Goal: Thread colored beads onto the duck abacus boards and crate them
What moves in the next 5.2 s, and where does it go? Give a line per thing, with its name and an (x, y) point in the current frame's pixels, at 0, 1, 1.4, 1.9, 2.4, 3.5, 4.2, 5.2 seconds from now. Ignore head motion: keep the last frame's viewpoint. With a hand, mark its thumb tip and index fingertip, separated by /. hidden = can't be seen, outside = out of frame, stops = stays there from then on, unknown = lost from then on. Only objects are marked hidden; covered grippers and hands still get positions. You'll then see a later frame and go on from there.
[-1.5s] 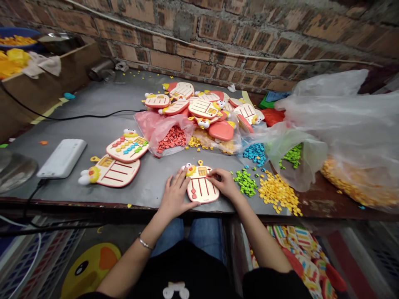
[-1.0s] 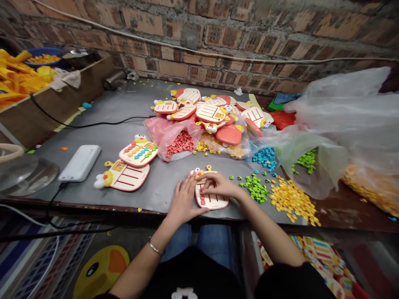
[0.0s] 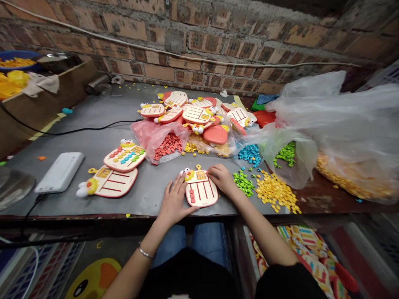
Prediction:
left hand: (196, 206)/(190, 182) (196, 208)/(189, 178) (197, 208)/(193, 181) (197, 207)/(194, 182) (196, 208)/(193, 182) (198, 203)/(196, 182) (201, 203)/(196, 176) (201, 203)/(197, 178)
right hand: (207, 173)/(207, 176) (196, 158)/(194, 158) (207, 167)/(205, 166) (211, 180)/(208, 181) (200, 191)/(197, 185) (211, 172)/(209, 171) (210, 179)/(206, 175) (205, 156)/(203, 157)

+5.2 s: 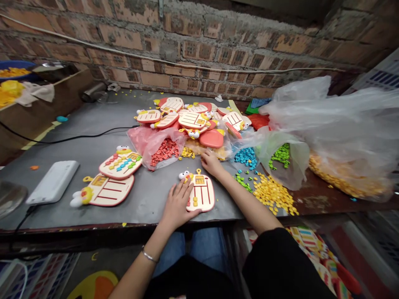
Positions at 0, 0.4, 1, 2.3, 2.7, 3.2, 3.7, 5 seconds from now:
left hand: (199, 208)/(194, 183) (200, 208)/(195, 183) (202, 213)/(195, 184) (200, 212)/(194, 184) (200, 211)/(194, 183) (201, 212)/(196, 188) (201, 213)/(196, 192) (199, 211)/(195, 187)
right hand: (202, 160)/(200, 161) (207, 179)/(204, 180) (207, 180)/(204, 183) (201, 186)/(202, 184) (193, 190)/(192, 187) (202, 157)/(198, 157) (207, 169)/(205, 170) (220, 175)/(218, 172)

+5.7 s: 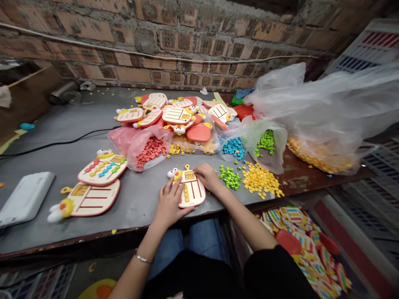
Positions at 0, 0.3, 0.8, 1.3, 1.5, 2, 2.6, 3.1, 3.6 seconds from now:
right hand: (196, 173)/(194, 175) (198, 178)/(197, 181) (194, 182)/(190, 180) (232, 165)/(229, 163) (247, 159)/(245, 160) (231, 165)/(229, 164) (197, 180)/(196, 180) (199, 188)/(195, 181) (224, 123)/(226, 122)

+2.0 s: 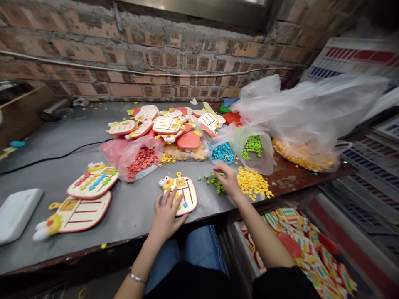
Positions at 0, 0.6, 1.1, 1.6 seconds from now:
right hand: (217, 170)/(215, 169) (186, 187)/(185, 187) (186, 195)/(182, 188) (208, 131)/(210, 130)

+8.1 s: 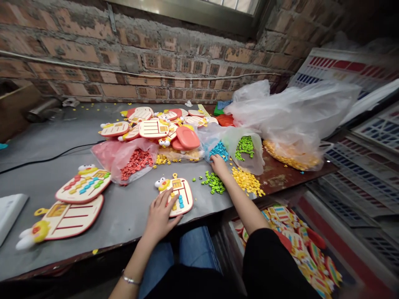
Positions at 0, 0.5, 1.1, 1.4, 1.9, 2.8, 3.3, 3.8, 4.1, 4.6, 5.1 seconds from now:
right hand: (213, 162)/(209, 161) (181, 181)/(180, 183) (184, 187)/(183, 191) (180, 192)/(180, 193) (194, 178)/(190, 177) (190, 179)/(185, 177) (185, 189)/(181, 188) (218, 168)/(216, 168) (190, 178)/(186, 180) (178, 188)/(174, 189) (186, 184)/(186, 187)

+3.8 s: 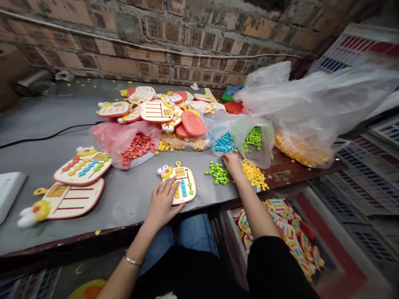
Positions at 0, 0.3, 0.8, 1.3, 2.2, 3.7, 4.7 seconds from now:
right hand: (224, 159)/(221, 158) (194, 167)/(190, 169) (181, 177)/(177, 177) (190, 174)/(190, 176) (190, 165)/(187, 167) (241, 153)/(237, 151) (189, 168)/(188, 171)

